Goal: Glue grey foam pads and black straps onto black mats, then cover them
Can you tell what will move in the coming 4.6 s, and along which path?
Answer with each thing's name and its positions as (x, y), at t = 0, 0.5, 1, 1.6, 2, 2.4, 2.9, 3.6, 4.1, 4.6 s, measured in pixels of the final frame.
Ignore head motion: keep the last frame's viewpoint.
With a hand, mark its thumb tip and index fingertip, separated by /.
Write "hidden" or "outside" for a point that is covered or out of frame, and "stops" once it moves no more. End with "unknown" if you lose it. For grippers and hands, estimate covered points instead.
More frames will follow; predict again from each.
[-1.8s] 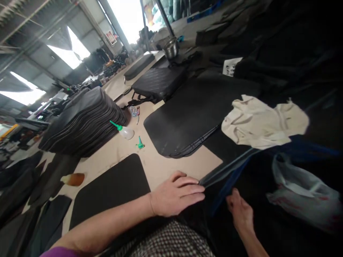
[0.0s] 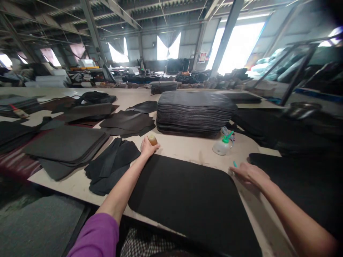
amber squeeze bottle: (153, 141) (151, 140) (169, 157) (187, 182) (188, 184) (189, 186) (190, 185) (191, 181) (192, 197) (191, 196)
green nozzle cap: hidden (248, 169) (227, 162) (200, 171) (200, 170) (198, 173) (197, 173) (197, 171) (197, 173) (196, 177)
left hand: (159, 145)/(148, 136) (159, 144)/(152, 138) (179, 170)/(174, 154) (199, 202)/(192, 181) (201, 203)/(193, 178) (201, 205)/(198, 176) (202, 199)/(196, 175) (205, 196)/(197, 175) (196, 201)/(206, 190) (202, 206)/(202, 192)

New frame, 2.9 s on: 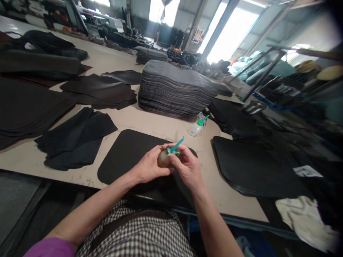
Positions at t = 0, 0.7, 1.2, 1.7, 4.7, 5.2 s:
amber squeeze bottle: (165, 158) (166, 156) (165, 169) (164, 168) (160, 152) (163, 155)
green nozzle cap: (174, 148) (175, 146) (174, 147) (173, 150) (168, 142) (173, 146)
left hand: (173, 170)/(172, 150) (177, 168)/(172, 150) (169, 172)/(178, 162) (173, 176)/(174, 165) (172, 166)/(162, 149) unknown
right hand: (169, 155)/(169, 147) (183, 158)/(175, 147) (171, 156)/(163, 144) (169, 160)/(163, 154) unknown

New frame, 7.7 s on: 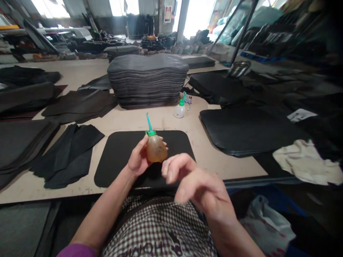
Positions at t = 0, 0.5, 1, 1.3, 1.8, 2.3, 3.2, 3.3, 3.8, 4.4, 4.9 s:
amber squeeze bottle: (156, 149) (163, 149) (170, 151) (166, 152) (161, 154) (162, 156) (162, 155) (162, 155) (163, 157) (161, 154) (163, 157)
green nozzle cap: (151, 128) (157, 128) (164, 130) (161, 132) (159, 136) (160, 137) (159, 137) (160, 137) (161, 137) (157, 135) (164, 140)
left hand: (147, 135)/(161, 139) (155, 135)/(167, 139) (162, 137)/(173, 139) (160, 142)/(170, 140) (160, 148)/(165, 141) (160, 149)/(166, 142) (160, 148)/(166, 142) (160, 149)/(166, 142) (161, 148)/(168, 144) (157, 146)/(165, 141) (164, 153)/(166, 144)

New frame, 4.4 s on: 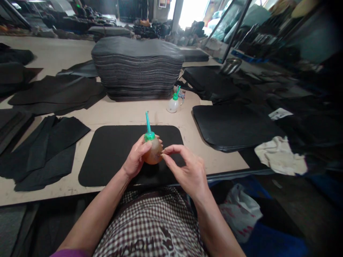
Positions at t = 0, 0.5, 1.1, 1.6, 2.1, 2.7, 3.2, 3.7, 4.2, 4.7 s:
green nozzle cap: (149, 131) (156, 137) (152, 134) (146, 131) (151, 135) (152, 135) (150, 134) (152, 137) (150, 134) (142, 128)
left hand: (150, 143)/(157, 138) (157, 151)/(159, 141) (152, 146)/(156, 139) (148, 142)/(155, 139) (153, 148)/(156, 139) (155, 148)/(157, 138) (151, 146)/(158, 139) (154, 151)/(157, 140) (151, 147)/(156, 140) (140, 137)/(153, 136)
right hand: (166, 155)/(166, 153) (168, 158)/(166, 156) (165, 161)/(168, 160) (163, 158)/(165, 156) (164, 158)/(164, 162) (166, 157)/(168, 157) (171, 157)/(176, 158) (169, 159)/(167, 160) (165, 160)/(168, 158) (179, 149)/(176, 140)

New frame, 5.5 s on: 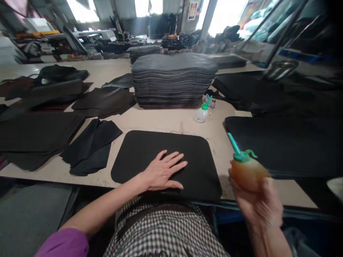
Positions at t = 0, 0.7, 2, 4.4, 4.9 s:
amber squeeze bottle: (249, 174) (188, 146) (238, 171) outside outside
green nozzle cap: (238, 151) (168, 145) (229, 150) outside outside
white cloth rag: (337, 188) (337, 188) (337, 188) (337, 188) outside
left hand: (183, 190)/(187, 164) (177, 174)/(179, 155) (171, 187)/(183, 180) unknown
right hand: (261, 176)/(250, 163) (188, 146)/(189, 137) (248, 176)/(239, 162) outside outside

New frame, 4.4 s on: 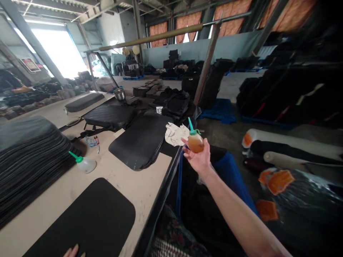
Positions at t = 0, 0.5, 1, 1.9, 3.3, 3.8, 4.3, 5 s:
amber squeeze bottle: (196, 143) (197, 132) (203, 137) outside outside hidden hidden hidden
green nozzle cap: (192, 129) (194, 120) (201, 117) outside outside hidden hidden hidden
white cloth rag: (176, 134) (175, 134) (172, 153) outside hidden hidden hidden hidden
right hand: (204, 140)/(190, 138) (206, 130)/(195, 130) (212, 129)/(193, 132) outside/(106, 250) outside unknown

